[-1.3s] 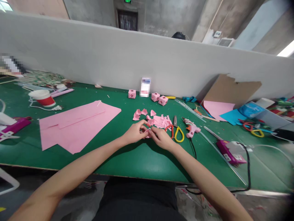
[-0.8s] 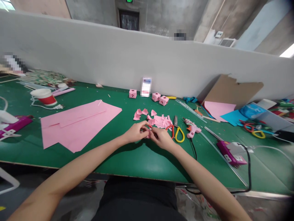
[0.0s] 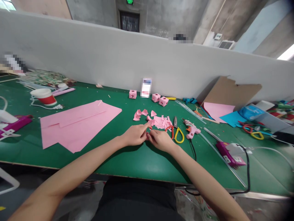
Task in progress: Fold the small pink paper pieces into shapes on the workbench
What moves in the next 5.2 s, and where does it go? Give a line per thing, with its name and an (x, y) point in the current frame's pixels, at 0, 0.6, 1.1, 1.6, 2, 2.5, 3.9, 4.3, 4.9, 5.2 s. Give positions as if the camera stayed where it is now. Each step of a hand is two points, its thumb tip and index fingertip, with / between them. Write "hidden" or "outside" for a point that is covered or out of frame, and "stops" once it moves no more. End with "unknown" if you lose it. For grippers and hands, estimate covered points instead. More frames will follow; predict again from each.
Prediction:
left hand: (146, 134)/(150, 129) (146, 135)/(150, 130) (146, 137)/(152, 131) (147, 137)/(153, 131) (147, 138)/(153, 132) (145, 130)/(150, 123) (135, 118)/(135, 112) (136, 118)/(135, 112) (137, 119)/(137, 112) (137, 120)/(138, 112)
right hand: (148, 136)/(151, 139) (148, 138)/(150, 140) (148, 139)/(151, 141) (149, 139)/(151, 143) (149, 140)/(152, 144) (149, 132)/(154, 139) (151, 130)/(154, 136) (149, 133)/(153, 138) (150, 135)/(153, 139) (153, 134)/(156, 138)

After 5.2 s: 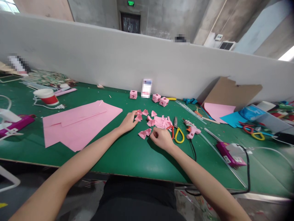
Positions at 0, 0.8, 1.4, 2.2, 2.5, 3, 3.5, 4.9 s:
small folded pink paper piece: (138, 118) (143, 120) (149, 124) stops
left hand: (138, 120)/(139, 112) (143, 120)/(144, 113) (150, 125)/(147, 120) (151, 127)/(149, 120) (148, 126)/(148, 120) (147, 125)/(146, 119) (148, 127)/(148, 120) (149, 127)/(147, 119)
right hand: (153, 134)/(156, 138) (153, 127)/(153, 127) (151, 129)/(149, 126) (151, 130)/(149, 132) (151, 128)/(146, 130) (149, 129)/(148, 130) (150, 130)/(149, 131) (150, 129)/(150, 134)

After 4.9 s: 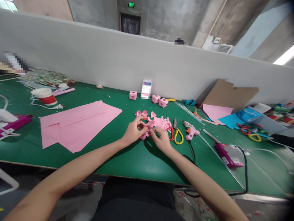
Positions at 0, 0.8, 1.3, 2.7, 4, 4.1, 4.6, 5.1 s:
left hand: (148, 128)/(146, 120) (148, 130)/(147, 121) (149, 130)/(147, 121) (151, 129)/(149, 125) (147, 129)/(148, 127) (147, 129)/(148, 128) (148, 133)/(150, 131) (149, 133)/(151, 131)

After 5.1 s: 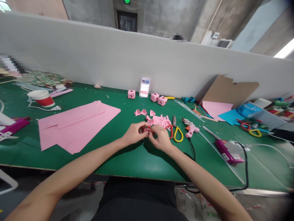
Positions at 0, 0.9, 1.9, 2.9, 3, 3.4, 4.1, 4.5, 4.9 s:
left hand: (149, 132)/(150, 130) (149, 131)/(149, 126) (149, 130)/(149, 124) (147, 131)/(150, 125) (147, 128)/(148, 123) (145, 124)/(145, 120) (147, 128)/(148, 122) stops
right hand: (150, 132)/(152, 136) (149, 131)/(151, 136) (149, 131)/(151, 137) (150, 130)/(148, 130) (153, 126)/(149, 127) (150, 127)/(148, 128) (149, 129)/(150, 132) (150, 128)/(148, 129) (151, 128)/(150, 130)

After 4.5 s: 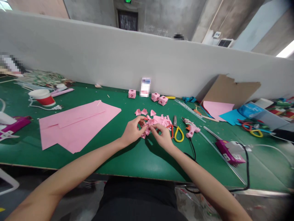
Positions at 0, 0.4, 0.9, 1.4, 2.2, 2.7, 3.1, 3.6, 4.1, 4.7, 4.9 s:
left hand: (148, 126)/(147, 121) (149, 126)/(148, 120) (148, 130)/(149, 123) (150, 130)/(150, 124) (149, 131)/(146, 134) (148, 135)/(145, 138) (148, 131)/(149, 132) (149, 131)/(151, 126) (150, 133)/(152, 129) (149, 131)/(151, 126) (149, 132)/(151, 125)
right hand: (150, 127)/(149, 129) (152, 128)/(151, 130) (148, 131)/(149, 133) (150, 131)/(152, 135) (152, 132)/(157, 136) (150, 136)/(154, 139) (149, 134)/(152, 137) (150, 135)/(154, 139) (150, 136)/(153, 140) (149, 135)/(151, 139) (148, 134)/(150, 139)

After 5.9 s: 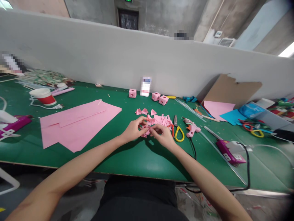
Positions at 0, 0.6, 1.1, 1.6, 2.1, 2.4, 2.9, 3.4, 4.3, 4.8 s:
left hand: (149, 128)/(149, 121) (149, 126)/(148, 120) (148, 126)/(148, 122) (149, 127)/(149, 122) (149, 127)/(150, 123) (149, 132)/(152, 126) (148, 132)/(152, 126) (148, 126)/(149, 121) (148, 133)/(152, 128) (148, 131)/(151, 126)
right hand: (150, 130)/(149, 131) (150, 129)/(148, 130) (149, 129)/(147, 130) (150, 129)/(150, 134) (151, 131)/(154, 136) (150, 133)/(154, 138) stops

